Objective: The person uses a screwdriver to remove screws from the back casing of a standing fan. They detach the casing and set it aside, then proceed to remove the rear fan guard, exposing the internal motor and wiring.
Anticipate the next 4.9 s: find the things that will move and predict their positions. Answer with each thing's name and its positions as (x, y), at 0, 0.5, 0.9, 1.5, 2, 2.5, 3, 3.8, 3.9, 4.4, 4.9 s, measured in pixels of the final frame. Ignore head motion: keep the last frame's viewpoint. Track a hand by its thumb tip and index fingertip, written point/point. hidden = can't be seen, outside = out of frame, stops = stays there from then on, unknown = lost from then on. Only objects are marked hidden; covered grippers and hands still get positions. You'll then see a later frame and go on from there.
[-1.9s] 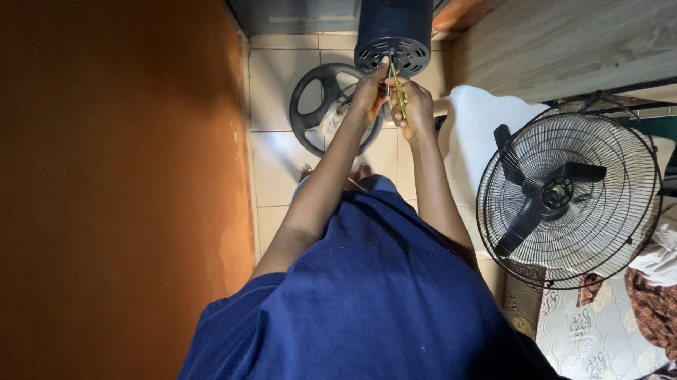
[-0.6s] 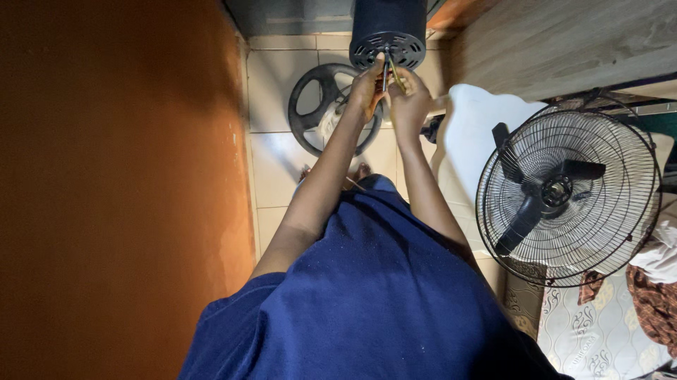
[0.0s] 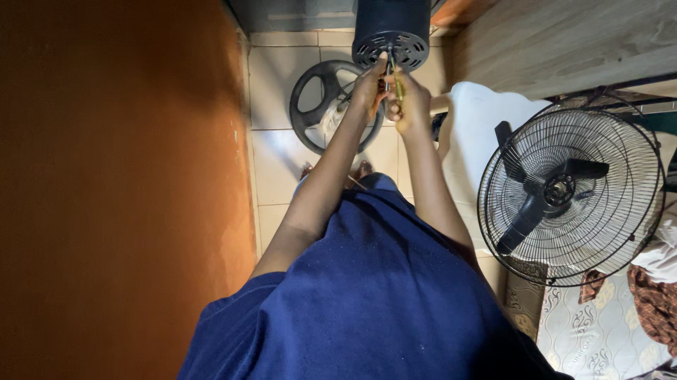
yellow screwdriver: (398, 84) (395, 86) (396, 85) (396, 74) (397, 70) (393, 70) (391, 72) (411, 70) (403, 63) (399, 52) (401, 55)
right hand: (399, 74)/(389, 82) (397, 78)/(386, 82) (398, 79)/(391, 81) (399, 76)/(392, 73) (400, 81)/(391, 81) (396, 78)/(386, 78) (386, 77)/(388, 75) (392, 74)/(394, 73) (389, 69)/(392, 70) (390, 53)/(398, 52) (391, 55)/(398, 55)

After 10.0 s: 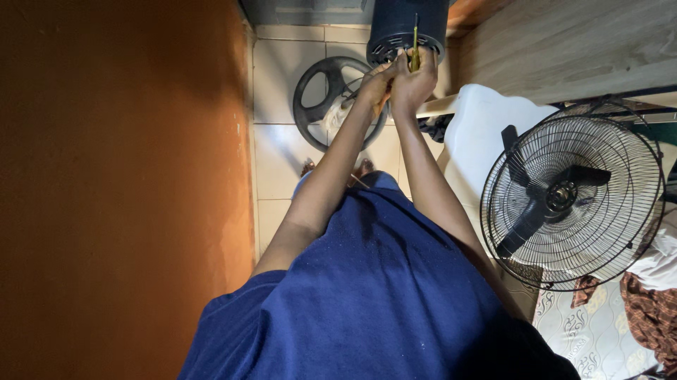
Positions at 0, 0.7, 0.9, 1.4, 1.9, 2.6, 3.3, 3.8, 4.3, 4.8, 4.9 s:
yellow screwdriver: (416, 51) (426, 54) (409, 75) (385, 102) (394, 85) (395, 88) (405, 83) (407, 85) (408, 83) (403, 87) (408, 86)
standing fan with black motor housing: (407, 33) (410, 32) (410, 39) (410, 39) (411, 44) (414, 46) stops
left hand: (396, 65)/(400, 67) (398, 62)/(401, 68) (380, 69)/(396, 76) (375, 70)/(371, 70) (382, 69)/(383, 69) (385, 69)/(385, 69) (386, 65)/(381, 58) (386, 66)/(381, 62) stops
right hand: (401, 52)/(413, 53) (411, 55)/(414, 58) (396, 83)/(397, 79) (388, 93)/(380, 89) (390, 88)/(387, 81) (392, 88)/(392, 84) (403, 87)/(406, 79) (405, 85)/(407, 80) (406, 90)/(409, 74) (398, 90)/(410, 75) (402, 86)/(415, 78)

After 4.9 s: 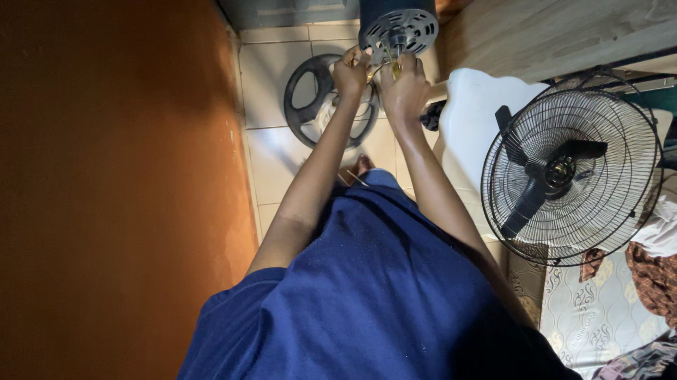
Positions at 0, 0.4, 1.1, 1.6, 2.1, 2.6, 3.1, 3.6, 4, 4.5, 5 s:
right hand: (388, 66)/(401, 56) (392, 67)/(400, 55) (398, 70)/(401, 61) (401, 73)/(400, 63) (406, 64)/(409, 55) (405, 68)/(408, 55) (405, 74)/(409, 60) (402, 65)/(412, 58) (396, 71)/(404, 64) (401, 75)/(403, 54) (412, 79)/(406, 69)

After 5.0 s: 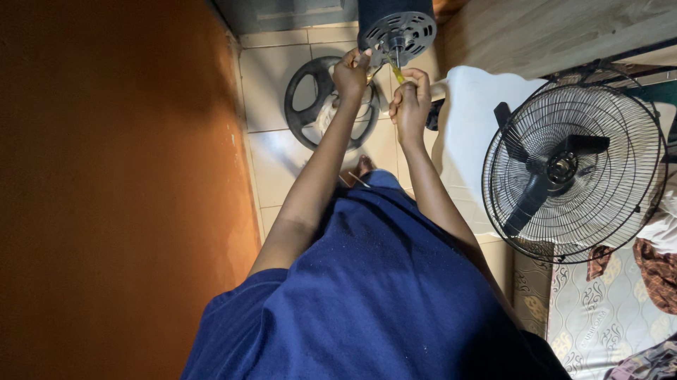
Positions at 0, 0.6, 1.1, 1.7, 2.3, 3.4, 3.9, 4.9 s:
right hand: (408, 84)/(402, 75) (403, 83)/(401, 70) (401, 84)/(399, 72) (400, 85)/(398, 72) (396, 83)/(397, 65) (392, 78)/(399, 69) (392, 72)/(403, 63) (393, 85)/(399, 63)

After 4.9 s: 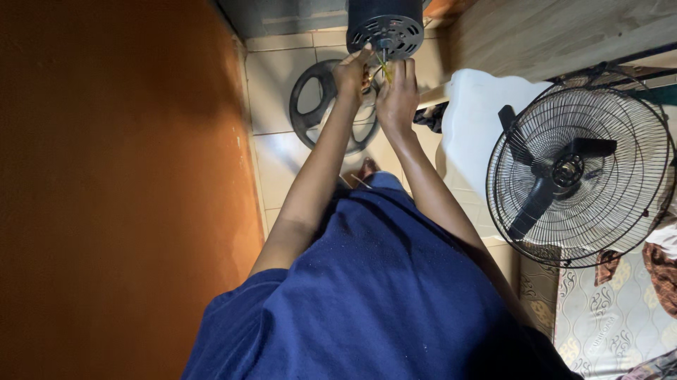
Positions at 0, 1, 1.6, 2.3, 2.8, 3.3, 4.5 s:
yellow screwdriver: (385, 71) (393, 83) stops
right hand: (389, 85)/(394, 63) (391, 91)/(397, 80) (390, 89)/(396, 81) (390, 90)/(397, 81) (390, 89)/(397, 81) (390, 90)/(396, 82) (394, 90)/(391, 82)

